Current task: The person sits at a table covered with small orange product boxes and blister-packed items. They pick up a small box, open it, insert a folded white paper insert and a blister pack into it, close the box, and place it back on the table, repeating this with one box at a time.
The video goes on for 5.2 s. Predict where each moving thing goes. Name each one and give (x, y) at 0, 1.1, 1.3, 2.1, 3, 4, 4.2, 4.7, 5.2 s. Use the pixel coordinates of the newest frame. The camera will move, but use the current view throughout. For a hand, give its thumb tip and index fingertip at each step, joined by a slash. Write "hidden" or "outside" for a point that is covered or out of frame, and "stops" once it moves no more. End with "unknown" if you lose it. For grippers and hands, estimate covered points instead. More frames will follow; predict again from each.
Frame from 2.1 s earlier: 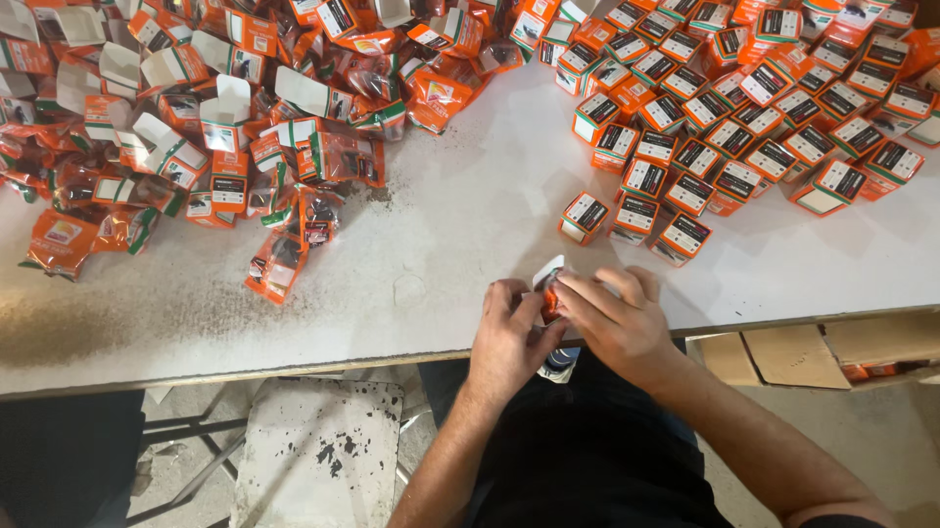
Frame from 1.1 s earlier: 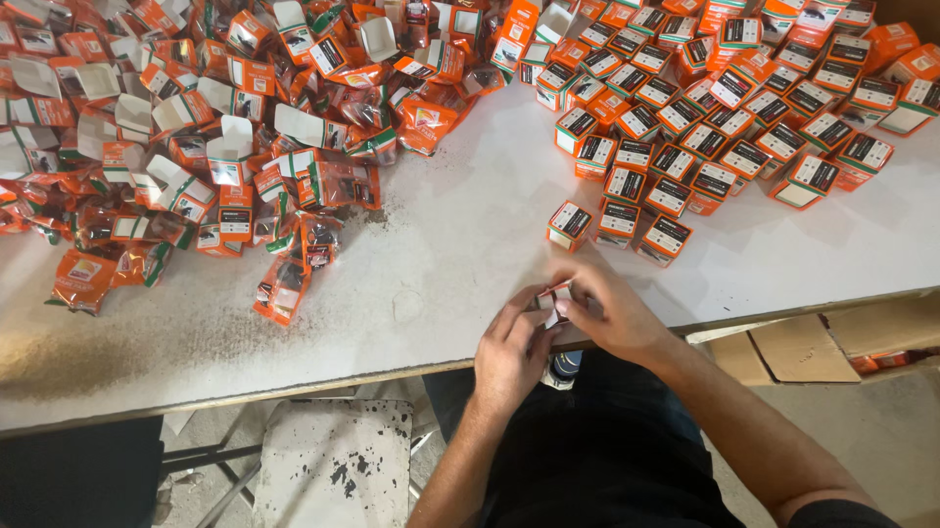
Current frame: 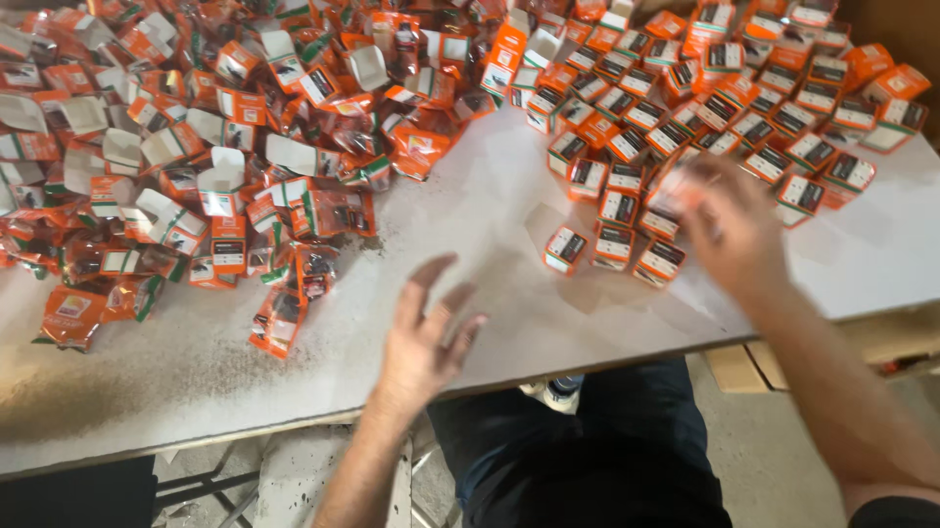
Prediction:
small orange product box: hidden hidden hidden hidden (489, 378) (503, 339) (510, 338) (541, 339) (554, 343)
bunch of orange boxes and blister packs: hidden (398, 111) (397, 135) (426, 198) stops
left hand: (483, 321)/(472, 283) (360, 5)/outside (364, 34)/(353, 19) (312, 62)/(285, 36) (489, 361)/(503, 339) (500, 341)/(490, 318) (504, 340)/(496, 314) (530, 336)/(511, 332) (561, 364)/(535, 333)
right hand: (684, 210)/(683, 185) outside (351, 23)/outside (441, 115)/(463, 115) (534, 333)/(532, 308) (554, 353)/(545, 319) (566, 364)/(553, 336) (555, 320)/(564, 300) (601, 337)/(602, 327)

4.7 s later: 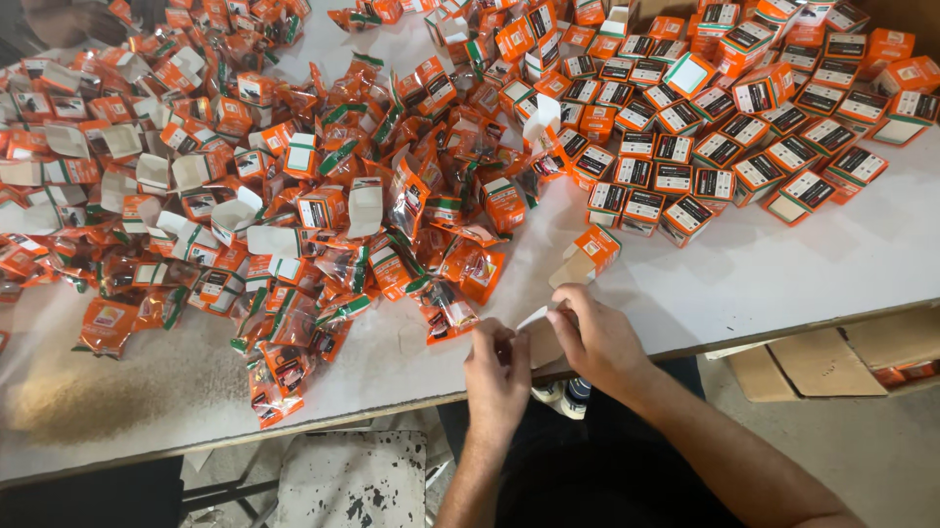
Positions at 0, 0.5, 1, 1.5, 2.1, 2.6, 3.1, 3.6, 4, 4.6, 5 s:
small orange product box: (538, 337) (549, 340) (536, 332) (536, 321) (538, 317) (537, 316) (545, 333) (543, 333) (548, 335) (554, 332) (658, 261)
orange and clear blister pack: hidden (588, 343) (543, 350) (543, 338) (547, 329) (540, 321) hidden hidden hidden hidden hidden
left hand: (527, 335)/(509, 332) (557, 362)/(529, 330) (551, 365)/(537, 326) (555, 358)/(530, 327) (536, 357)/(533, 322) (540, 353)/(534, 326) (540, 354)/(522, 328) (549, 358)/(536, 335) (540, 358)/(541, 343) (531, 365)/(536, 341) (469, 325)/(455, 304)
right hand: (550, 317)/(558, 297) (592, 331)/(593, 321) (543, 360)/(539, 333) (540, 334)/(543, 316) (551, 324)/(544, 305) (555, 340)/(542, 316) (555, 356)/(542, 322) (554, 352)/(541, 331) (561, 357)/(546, 330) (576, 359)/(557, 342) (674, 295)/(663, 270)

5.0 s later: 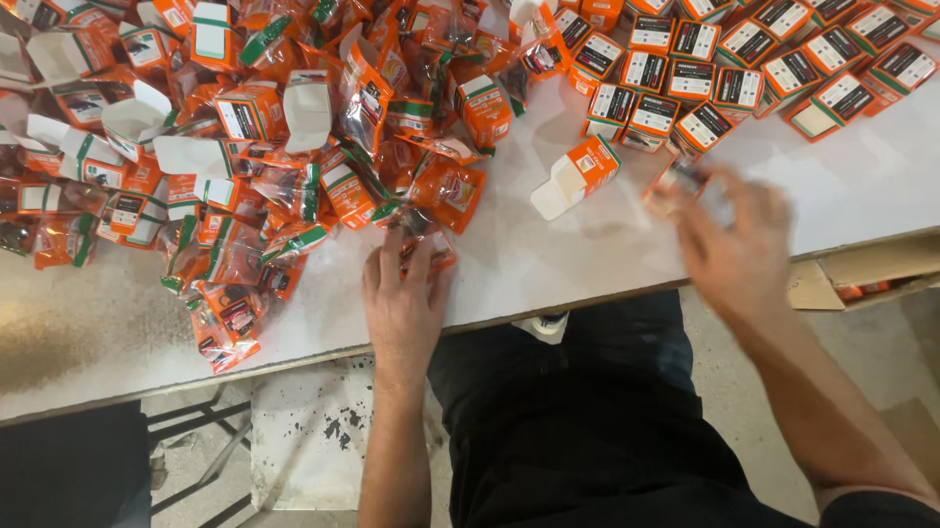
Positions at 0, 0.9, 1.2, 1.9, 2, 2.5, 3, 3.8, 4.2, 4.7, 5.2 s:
small orange product box: (676, 186) (705, 182) stops
small orange product box: (579, 175) (587, 194) (552, 269) (516, 268) (514, 266) (510, 264) (512, 265) (545, 257) (540, 270) (534, 271) (585, 220)
orange and clear blister pack: (421, 246) (533, 294) (573, 311) (571, 246) (573, 239) (524, 271) (517, 273) (544, 266) hidden hidden hidden
left hand: (449, 264)/(433, 240) (605, 194)/(604, 183) (535, 281)/(536, 263) (541, 300)/(516, 258) (538, 293)/(510, 251) (538, 298)/(516, 252) (537, 300)/(510, 262) (530, 305)/(532, 280) (541, 304)/(524, 290) (539, 298)/(510, 281) (533, 317)/(524, 289)
right hand: (688, 227)/(682, 199) (545, 331)/(515, 307) (554, 329)/(552, 287) (550, 262)/(575, 226) (573, 270)/(585, 228) (547, 300)/(523, 271) (520, 302)/(514, 282) (573, 281)/(576, 247) (549, 284)/(553, 242) (544, 292)/(536, 271) (593, 253)/(591, 232)

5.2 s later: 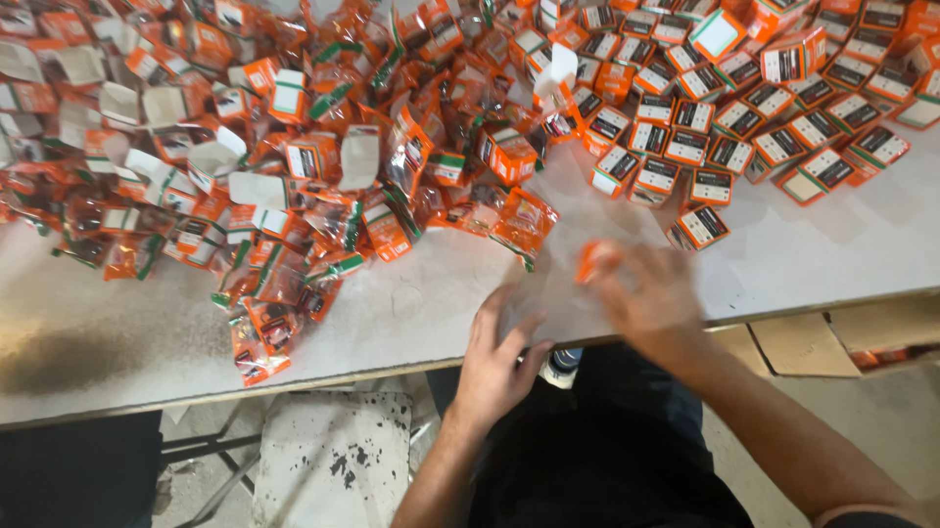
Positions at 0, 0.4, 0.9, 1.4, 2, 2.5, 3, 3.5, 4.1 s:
small orange product box: (595, 263) (661, 218) stops
small orange product box: (508, 154) (513, 158) (516, 168) (543, 297) (537, 296) (537, 284) (540, 280) (541, 272) (543, 271)
orange and clear blister pack: (524, 223) (511, 231) (547, 263) (586, 298) (580, 287) (565, 279) (542, 288) (545, 273) hidden
left hand: (545, 342)/(537, 314) (507, 171)/(496, 145) (517, 212)/(525, 159) (521, 348)/(535, 312) (549, 321)/(525, 294) (548, 322)/(537, 258) (546, 318)/(530, 279) (540, 323)/(543, 290) (543, 314)/(545, 286)
right hand: (600, 287)/(598, 268) (502, 256)/(514, 220) (582, 322)/(573, 318) (561, 295)/(565, 277) (560, 306)/(571, 269) (582, 319)/(553, 287) (547, 304)/(540, 290) (561, 311)/(548, 287) (561, 306)/(548, 270)

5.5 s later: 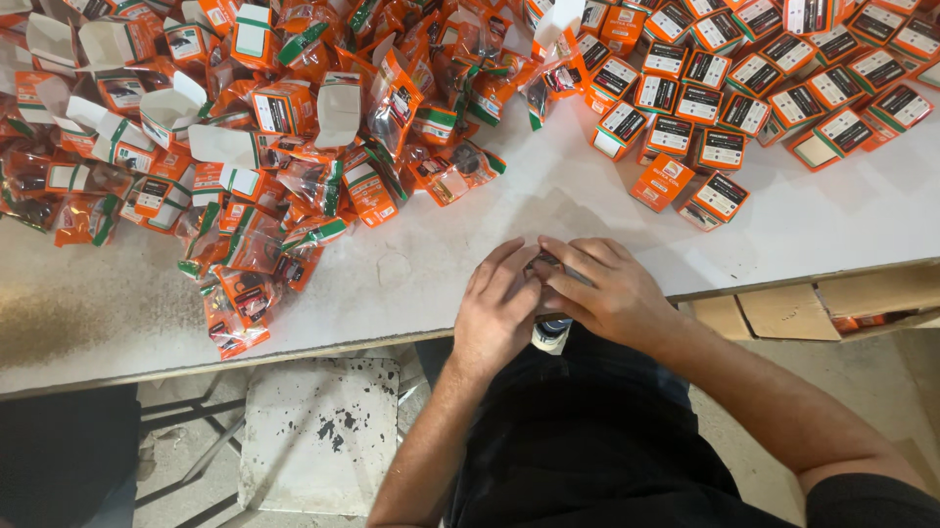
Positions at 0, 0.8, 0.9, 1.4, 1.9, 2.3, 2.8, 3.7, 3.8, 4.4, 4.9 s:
small orange product box: (542, 271) (654, 182) stops
small orange product box: (338, 111) (333, 98) (339, 93) (482, 256) (545, 285) (537, 283) (532, 270) (527, 260) (527, 258) (546, 257) (548, 279)
orange and clear blister pack: (458, 172) (481, 198) (488, 247) (519, 256) (552, 266) (581, 274) (610, 250) (539, 269) (537, 271) (550, 262) hidden
left hand: (538, 295)/(536, 282) (347, 131)/(367, 106) (351, 110)/(373, 92) (464, 244)/(461, 234) (525, 284)/(522, 284) (520, 291)/(506, 284) (543, 294)/(528, 244) (544, 295)/(526, 257) (541, 299)/(525, 259) (546, 293)/(541, 271) (536, 289)/(517, 275)
right hand: (558, 300)/(543, 269) (457, 221)/(463, 174) (470, 238)/(471, 194) (548, 312)/(554, 298) (556, 277)/(558, 269) (560, 274)/(559, 258) (595, 276)/(623, 220) (539, 284)/(542, 262) (541, 287)/(545, 261) (560, 284)/(557, 244) (554, 301)/(542, 266)

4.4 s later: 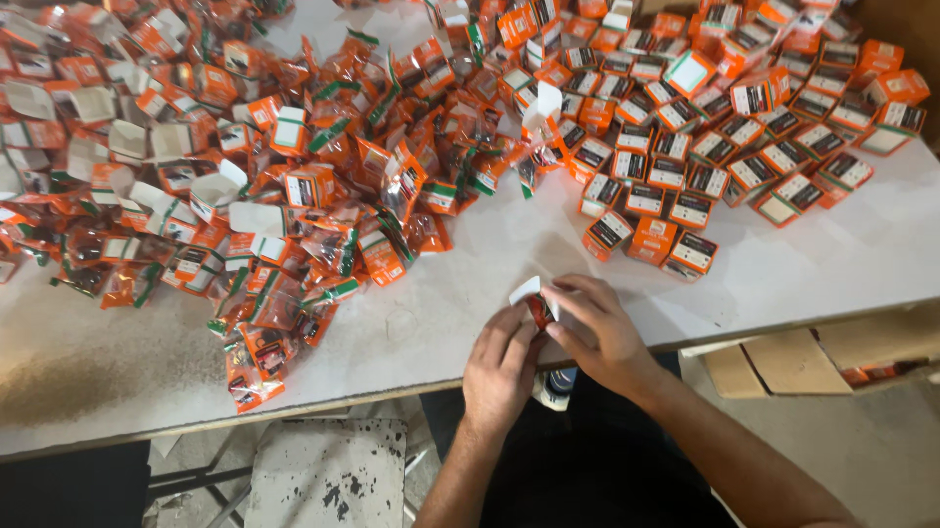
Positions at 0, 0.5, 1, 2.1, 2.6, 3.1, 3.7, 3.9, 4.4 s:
small orange product box: (535, 307) (539, 327) (538, 321) hidden hidden hidden hidden hidden hidden
small orange product box: (379, 255) (379, 255) (379, 255) (407, 276) (546, 324) (550, 313) (520, 241) (526, 255) (533, 310)
orange and clear blister pack: (401, 179) (401, 179) (401, 179) (526, 338) (576, 323) (599, 327) (567, 326) (588, 329) (530, 298)
left hand: (538, 340)/(531, 319) (529, 337)/(511, 323) (535, 346)/(529, 333) (423, 297)/(396, 252) (529, 358)/(522, 325) (538, 345)/(530, 329) (518, 253)/(523, 208) (524, 242)/(535, 234) (551, 335)/(509, 292)
right hand: (550, 331)/(544, 295) (546, 348)/(533, 315) (555, 347)/(533, 324) (511, 337)/(514, 321) (553, 307)/(551, 288) (580, 342)/(603, 294) (569, 337)/(563, 289) (592, 339)/(574, 293) (561, 329)/(544, 311)

